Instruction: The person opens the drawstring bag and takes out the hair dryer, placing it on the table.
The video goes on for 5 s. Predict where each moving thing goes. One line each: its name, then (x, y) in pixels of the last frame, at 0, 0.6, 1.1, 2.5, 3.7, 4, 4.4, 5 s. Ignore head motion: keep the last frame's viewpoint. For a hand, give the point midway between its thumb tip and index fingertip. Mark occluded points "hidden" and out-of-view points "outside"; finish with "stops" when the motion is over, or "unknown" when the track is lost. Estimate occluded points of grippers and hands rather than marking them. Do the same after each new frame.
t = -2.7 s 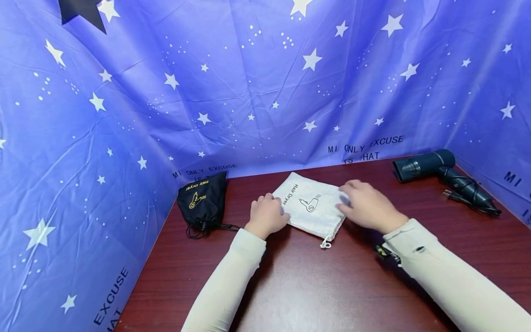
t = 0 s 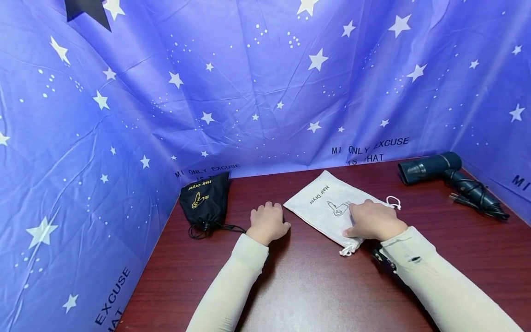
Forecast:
white drawstring bag: (339, 209) (353, 209) (363, 208) (382, 207) (392, 204) stops
right hand: (357, 228) (371, 229) (379, 231) (398, 230) (408, 228) (411, 228) (411, 223) (383, 205)

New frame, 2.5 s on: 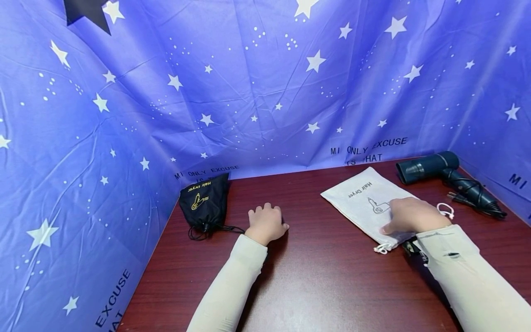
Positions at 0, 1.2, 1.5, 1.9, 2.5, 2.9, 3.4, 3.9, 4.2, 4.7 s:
white drawstring bag: (381, 207) (391, 204) stops
left hand: (290, 219) (289, 219) (290, 220) (289, 219) (288, 219) (272, 216) (249, 202) (232, 199) (226, 198) (222, 198)
right hand: (397, 229) (406, 227) (410, 227) (409, 223) (382, 205) (364, 201) (348, 204) (335, 211) (330, 217) (330, 219)

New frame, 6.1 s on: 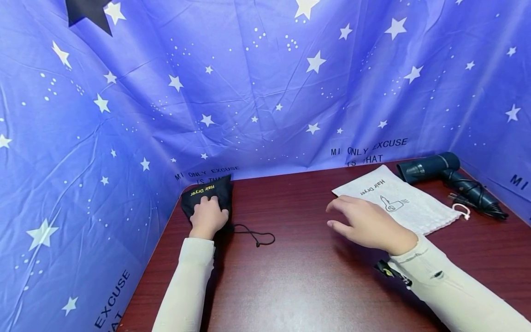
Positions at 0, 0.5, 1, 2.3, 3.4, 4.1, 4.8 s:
black drawstring bag: (208, 206) (212, 207) (215, 208) (224, 209) (227, 210) stops
left hand: (226, 205) (231, 206) (234, 207) (244, 209) (246, 208) (246, 207) (232, 203)
right hand: (335, 218) (333, 222) (332, 223) (308, 224) (262, 223) (251, 221) (245, 225)

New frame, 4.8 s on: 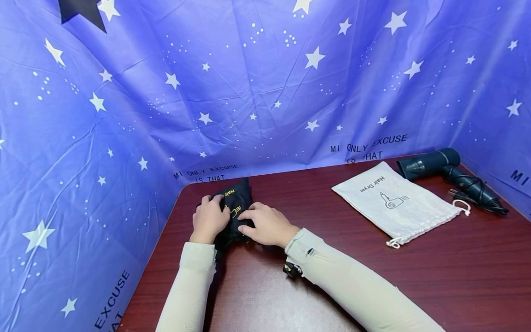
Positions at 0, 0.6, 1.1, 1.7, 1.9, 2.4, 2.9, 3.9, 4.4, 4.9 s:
black drawstring bag: (229, 212) (231, 214) (237, 216) (245, 218) (246, 218) (249, 218) (253, 219) (254, 219) (257, 219) (262, 219)
left hand: (231, 202) (233, 203) (238, 205) (244, 206) (245, 207) (247, 207) (250, 208) (252, 208) (255, 208) (260, 209)
right hand: (244, 224) (249, 227) (255, 229) (263, 232) (263, 232) (266, 232) (270, 233) (272, 233) (274, 234) (280, 236)

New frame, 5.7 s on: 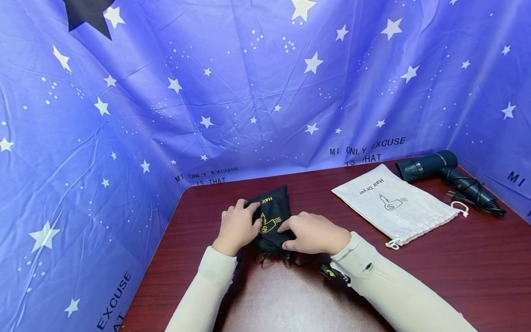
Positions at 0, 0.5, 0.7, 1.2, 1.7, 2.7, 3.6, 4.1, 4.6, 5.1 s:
left hand: (266, 211) (266, 211) (267, 211) (267, 212) (267, 212) (270, 212) (276, 216) (277, 231) (285, 254) (286, 255)
right hand: (288, 240) (288, 240) (288, 240) (288, 242) (288, 242) (294, 245) (299, 245) (302, 246) (304, 251) (303, 251)

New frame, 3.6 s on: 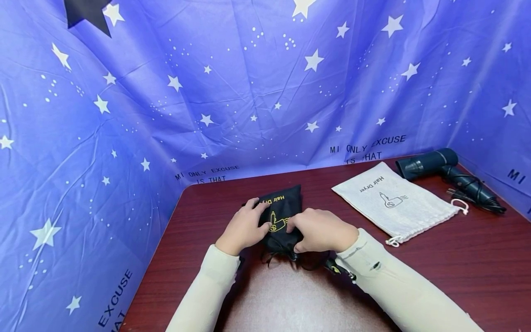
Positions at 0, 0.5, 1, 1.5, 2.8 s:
left hand: (276, 214) (278, 229) (286, 252) stops

